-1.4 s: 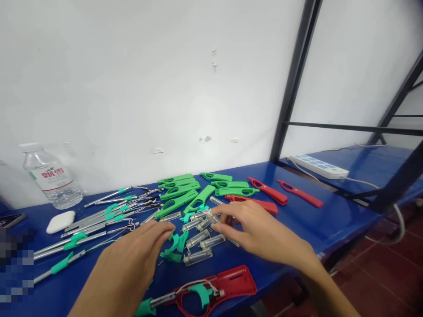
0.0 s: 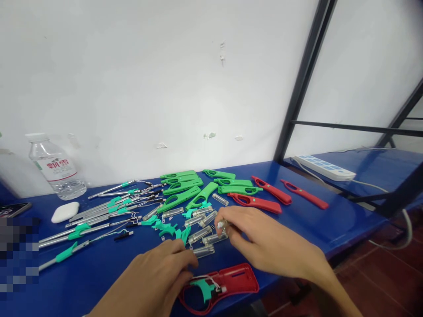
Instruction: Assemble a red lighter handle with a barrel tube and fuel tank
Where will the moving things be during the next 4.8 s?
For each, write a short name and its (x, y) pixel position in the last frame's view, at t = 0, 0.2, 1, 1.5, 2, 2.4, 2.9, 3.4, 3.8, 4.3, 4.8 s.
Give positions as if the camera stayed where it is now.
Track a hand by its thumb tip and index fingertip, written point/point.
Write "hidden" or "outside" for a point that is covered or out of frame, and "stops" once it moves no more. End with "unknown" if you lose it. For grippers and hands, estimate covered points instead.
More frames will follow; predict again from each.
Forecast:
clear plastic fuel tank: (224, 229) (219, 253) (220, 268) (219, 278) (223, 275) (222, 278) (217, 275) (224, 266) (218, 273) (215, 268) (214, 264)
red lighter handle with barrel tube: (215, 288) (215, 289) (212, 291) (211, 292) (212, 292) (210, 291) (208, 288) (210, 281) stops
left hand: (182, 269)/(196, 275) (180, 282)/(195, 289) (180, 276)/(191, 294) (180, 277)/(189, 295) (180, 279)/(190, 295) (179, 275)/(192, 290) (179, 270)/(191, 285) (177, 269)/(189, 286) (179, 268)/(191, 284) (179, 269)/(192, 280) (185, 266)/(198, 270)
right hand: (226, 230)/(226, 241) (216, 276)/(210, 263) (220, 268)/(226, 278) (216, 274)/(221, 284) (226, 264)/(221, 280) (219, 271)/(217, 283) (214, 264)/(211, 280) (226, 259)/(216, 274) (215, 269)/(212, 281) (213, 260)/(210, 272) (207, 262)/(204, 266)

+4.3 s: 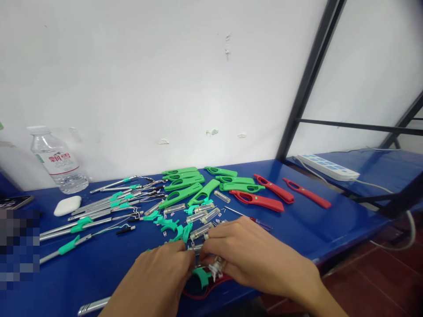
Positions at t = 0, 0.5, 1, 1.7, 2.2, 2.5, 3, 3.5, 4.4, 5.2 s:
clear plastic fuel tank: (217, 264) (216, 260) (216, 242) (216, 247) stops
left hand: (181, 265)/(194, 276) (187, 261)/(200, 266) (181, 261)/(196, 271) (189, 259)/(200, 272) (189, 258)/(200, 270) (189, 258)/(197, 272) (192, 255)/(201, 267) (192, 253)/(204, 263) (191, 254)/(203, 264) (195, 253)/(204, 263)
right hand: (215, 256)/(212, 268) (210, 258)/(206, 262) (216, 250)/(207, 249) (216, 261)/(210, 256) (216, 260)/(208, 254) (215, 261)/(209, 255) (216, 260)/(213, 259) (217, 258)/(210, 253) (216, 259)/(208, 253) (216, 259)/(211, 257)

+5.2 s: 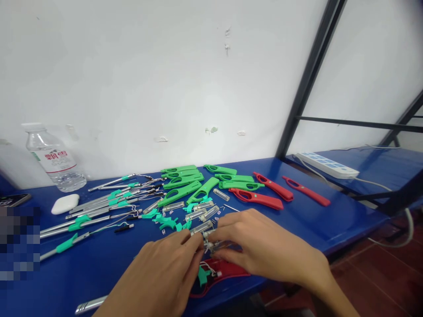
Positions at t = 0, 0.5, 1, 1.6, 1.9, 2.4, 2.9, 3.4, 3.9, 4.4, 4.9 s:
right hand: (215, 257)/(209, 255) (216, 256)/(213, 257) (215, 256)/(217, 260) (217, 254)/(210, 247) (219, 254)/(213, 248) (219, 254)/(214, 251) (218, 256)/(217, 257) (219, 257)/(221, 258) (220, 258)/(221, 260) (220, 256)/(215, 251) (219, 256)/(218, 255)

